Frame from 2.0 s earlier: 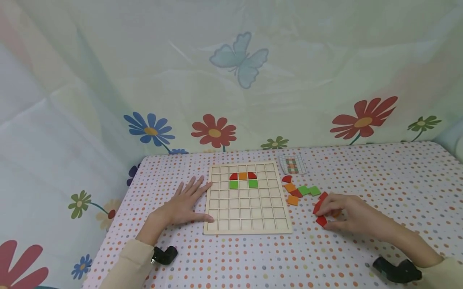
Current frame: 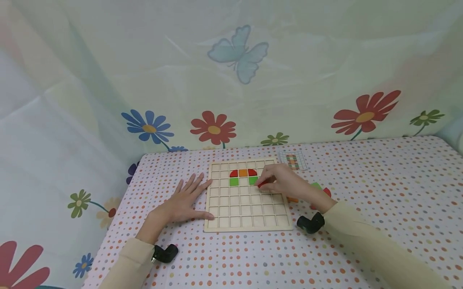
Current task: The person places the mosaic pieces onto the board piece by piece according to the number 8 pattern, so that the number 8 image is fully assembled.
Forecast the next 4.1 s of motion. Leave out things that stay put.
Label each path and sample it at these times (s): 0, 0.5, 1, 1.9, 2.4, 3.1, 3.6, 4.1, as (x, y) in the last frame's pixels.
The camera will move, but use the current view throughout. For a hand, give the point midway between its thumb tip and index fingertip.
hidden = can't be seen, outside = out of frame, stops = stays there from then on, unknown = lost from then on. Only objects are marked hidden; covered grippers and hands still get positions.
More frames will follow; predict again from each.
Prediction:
red quarter-circle tile: (263, 183) (254, 189) stops
orange square tile: (292, 199) hidden hidden hidden (293, 196) (292, 199) (295, 198) (261, 185)
right hand: (268, 188) (261, 187) (261, 187) (271, 187) (299, 197) (300, 200) (302, 201) (269, 186)

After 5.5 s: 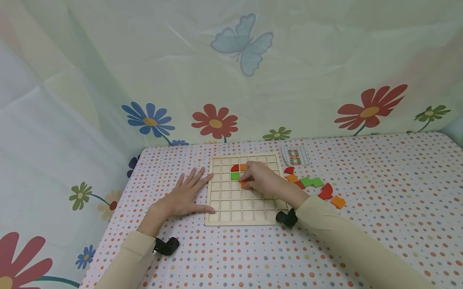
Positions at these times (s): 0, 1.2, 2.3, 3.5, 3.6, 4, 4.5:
red quarter-circle tile: (324, 195) (324, 195) (316, 202) (283, 188) (275, 185) (246, 185) (236, 183)
right hand: (251, 185) (257, 183) (323, 204) (290, 192) (281, 190) (254, 185) (244, 183)

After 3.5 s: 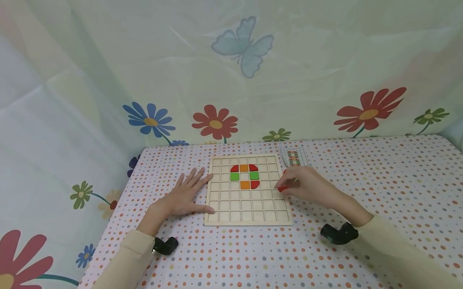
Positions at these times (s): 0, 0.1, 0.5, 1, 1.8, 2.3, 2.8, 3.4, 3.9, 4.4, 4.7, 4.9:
red quarter-circle tile: (282, 189) (274, 186) (245, 185) (235, 184) stops
orange square tile: (336, 203) (336, 203) (336, 203) (336, 203) (336, 203) (336, 203) (336, 203) (336, 203) (337, 202) (337, 203) (326, 201) (302, 195)
right hand: (289, 193) (281, 190) (253, 186) (243, 184) (241, 185) (244, 185) (257, 188) (336, 196) (345, 200) (346, 203) (331, 203) (308, 197)

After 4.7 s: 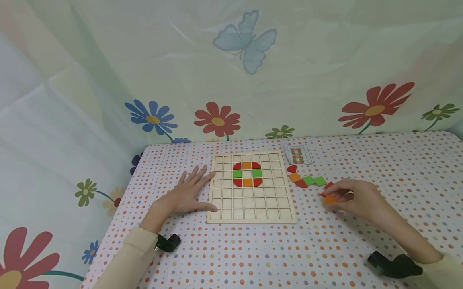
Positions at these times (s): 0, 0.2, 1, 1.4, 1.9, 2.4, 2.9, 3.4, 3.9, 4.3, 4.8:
orange square tile: (331, 199) (306, 193) (247, 191) stops
right hand: (336, 201) (311, 195) (255, 191) (255, 192) (255, 191) (259, 192) (316, 184) (338, 184) (344, 185) stops

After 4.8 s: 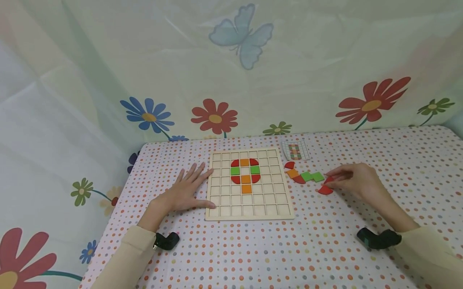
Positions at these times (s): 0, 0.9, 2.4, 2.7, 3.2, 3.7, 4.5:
red quarter-circle tile: (331, 180) (264, 184) (256, 190) stops
right hand: (339, 180) (272, 183) (263, 188) (264, 190) (299, 193) (331, 196) (333, 195)

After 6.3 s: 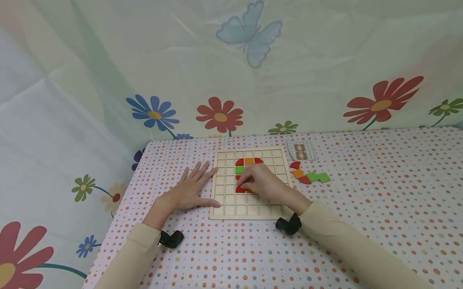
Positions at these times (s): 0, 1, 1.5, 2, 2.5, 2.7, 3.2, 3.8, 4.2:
green square tile: (313, 177) (313, 177) (313, 177) (313, 178) (315, 178) (316, 180) (295, 181) (261, 198) (261, 199)
green square tile: (324, 177) (324, 177) (324, 177) (324, 177) (328, 184) stops
right hand: (249, 187) (248, 191) (279, 185) (319, 181) (322, 182) (323, 183) (301, 185) (267, 200) (268, 199)

